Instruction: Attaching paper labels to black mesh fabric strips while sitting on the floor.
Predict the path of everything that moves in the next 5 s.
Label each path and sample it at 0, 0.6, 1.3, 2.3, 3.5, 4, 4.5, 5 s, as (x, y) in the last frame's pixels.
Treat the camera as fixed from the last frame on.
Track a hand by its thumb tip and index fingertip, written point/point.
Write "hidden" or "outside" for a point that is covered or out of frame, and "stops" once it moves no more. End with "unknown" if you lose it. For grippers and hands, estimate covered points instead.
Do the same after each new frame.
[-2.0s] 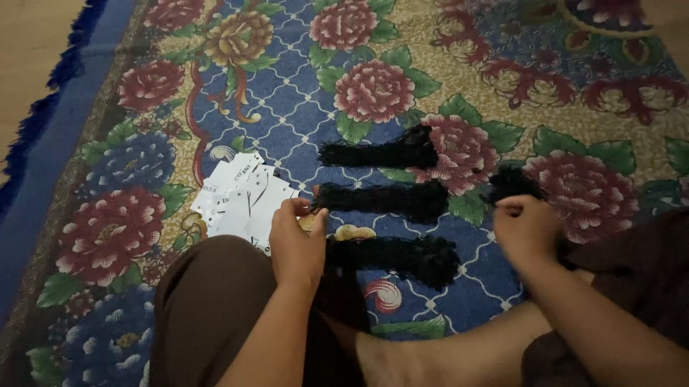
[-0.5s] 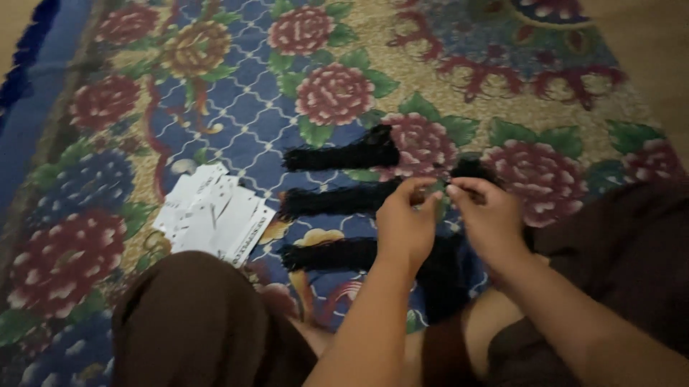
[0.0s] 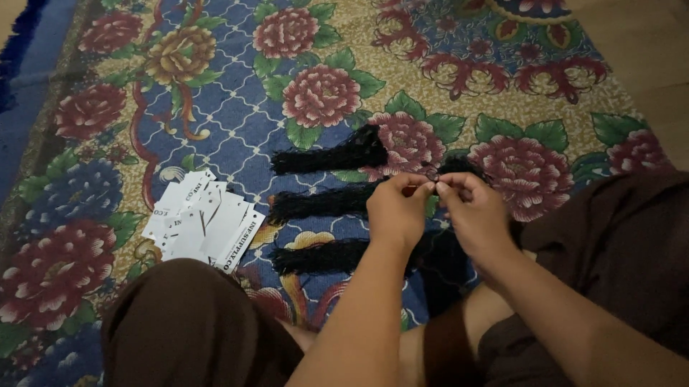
left hand: (428, 186)/(426, 184) (395, 158)/(405, 160) (429, 200)/(433, 197) (418, 213)/(427, 205) (379, 256)/(384, 255) (366, 252)/(368, 252) (286, 220)/(294, 220) (280, 217)/(279, 219)
right hand: (442, 187)/(441, 182) (477, 186)/(495, 173) (472, 172)/(466, 174) (485, 175)/(478, 175) (388, 249)/(388, 247) (401, 238)/(397, 234) (422, 211)/(421, 209) (409, 207)/(409, 203)

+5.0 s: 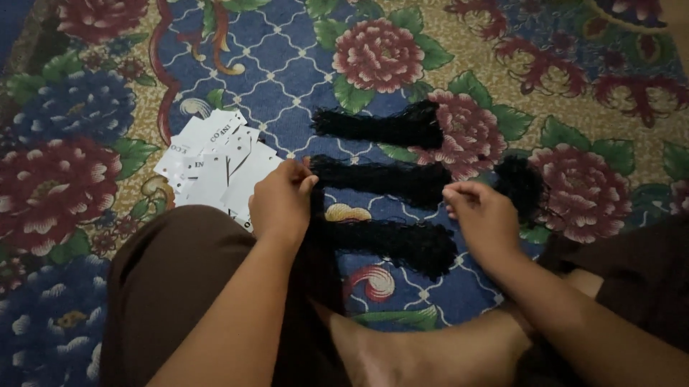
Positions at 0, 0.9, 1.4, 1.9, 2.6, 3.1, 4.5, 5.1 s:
left hand: (311, 180)/(308, 182) (308, 176)/(302, 170) (315, 186)/(306, 182) (316, 190)/(309, 185) (443, 223)/(447, 219) (435, 210)/(448, 223) (436, 255)/(441, 232) (340, 192)/(344, 191)
right hand: (447, 196)/(446, 192) (526, 206)/(524, 192) (484, 165)/(484, 150) (475, 166)/(481, 162) (460, 206)/(463, 201) (458, 226)/(453, 225) (429, 240)/(430, 234) (489, 202)/(486, 208)

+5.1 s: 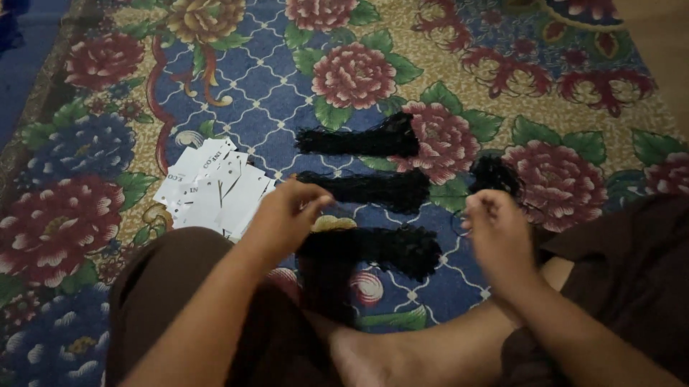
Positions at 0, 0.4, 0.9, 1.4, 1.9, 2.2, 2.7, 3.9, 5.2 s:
small tangled clump of black strings: (493, 176) (493, 176) (493, 176) (493, 176) (498, 173) (501, 141) (494, 158) stops
left hand: (328, 201)/(332, 199) (302, 192)/(308, 188) (300, 190)/(299, 189) (295, 182)/(294, 180) (300, 186)/(298, 181) (302, 190)/(298, 182) (302, 192)/(297, 185) (308, 196)/(305, 193) (463, 172)/(461, 171)
right hand: (473, 200)/(473, 206) (437, 195)/(438, 199) (428, 194)/(431, 197) (472, 193)/(468, 189) (492, 198)/(513, 180) (516, 145)/(525, 132) (519, 174)/(514, 168) (467, 195)/(470, 192) (482, 181)/(475, 162)

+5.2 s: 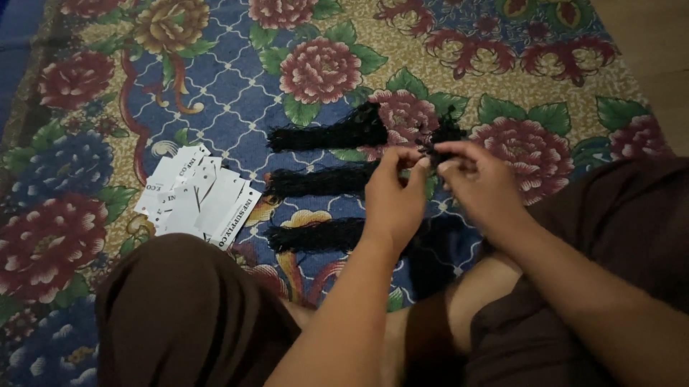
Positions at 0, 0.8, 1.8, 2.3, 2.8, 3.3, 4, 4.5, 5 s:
left hand: (421, 161)/(421, 160) (325, 149)/(326, 147) (383, 228)/(389, 224) (372, 227)/(378, 223) (331, 217)/(337, 214) (379, 239)/(377, 240) (295, 192)/(299, 200) (281, 178)/(282, 181) (287, 179)/(278, 182)
right hand: (445, 167)/(437, 150) (462, 170)/(453, 167) (397, 228)/(393, 221) (413, 194)/(418, 187) (456, 162)/(461, 162) (398, 223)/(397, 217) (435, 171)/(438, 168) (410, 174)/(412, 173) (404, 172)/(413, 173)

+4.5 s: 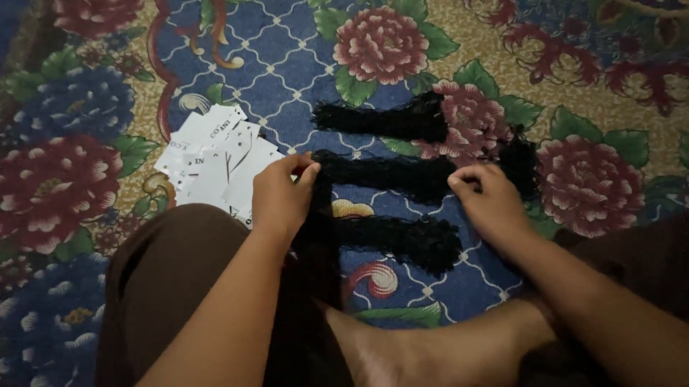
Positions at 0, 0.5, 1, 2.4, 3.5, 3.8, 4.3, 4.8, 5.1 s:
left hand: (314, 167)/(313, 169) (320, 167)/(308, 169) (319, 170)/(311, 163) (415, 229)/(403, 203) (445, 200)/(443, 203) (392, 181)/(390, 184) (322, 202)/(319, 203) (429, 260)/(424, 237) (420, 242)/(420, 240)
right hand: (452, 183)/(452, 181) (448, 180)/(454, 182) (519, 189)/(521, 178) (485, 193)/(488, 183) (564, 164)/(562, 164) (564, 166)/(564, 165) (463, 202)/(464, 196) (427, 238)/(429, 230) (435, 238)/(430, 228)

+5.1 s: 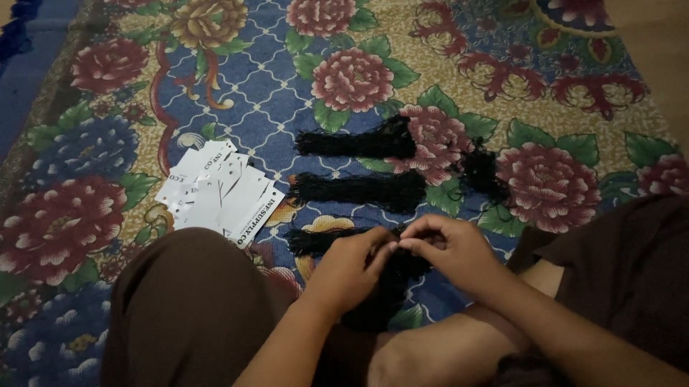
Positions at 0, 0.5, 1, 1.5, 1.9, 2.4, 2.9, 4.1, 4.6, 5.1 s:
left hand: (392, 250)/(394, 249) (369, 235)/(368, 233) (293, 197)/(293, 202) (294, 198)/(298, 200) (298, 192)/(294, 195) (302, 190)/(294, 194) (289, 187)/(289, 189) (319, 208)/(318, 207) (435, 226)/(440, 204) (450, 210)/(449, 208)
right hand: (410, 247)/(405, 238) (415, 241)/(416, 232) (434, 214)/(435, 211) (428, 195)/(434, 188) (422, 192)/(429, 185) (420, 190)/(427, 188) (464, 177)/(468, 162) (463, 190)/(465, 181) (441, 206)/(441, 196) (455, 189)/(445, 187)

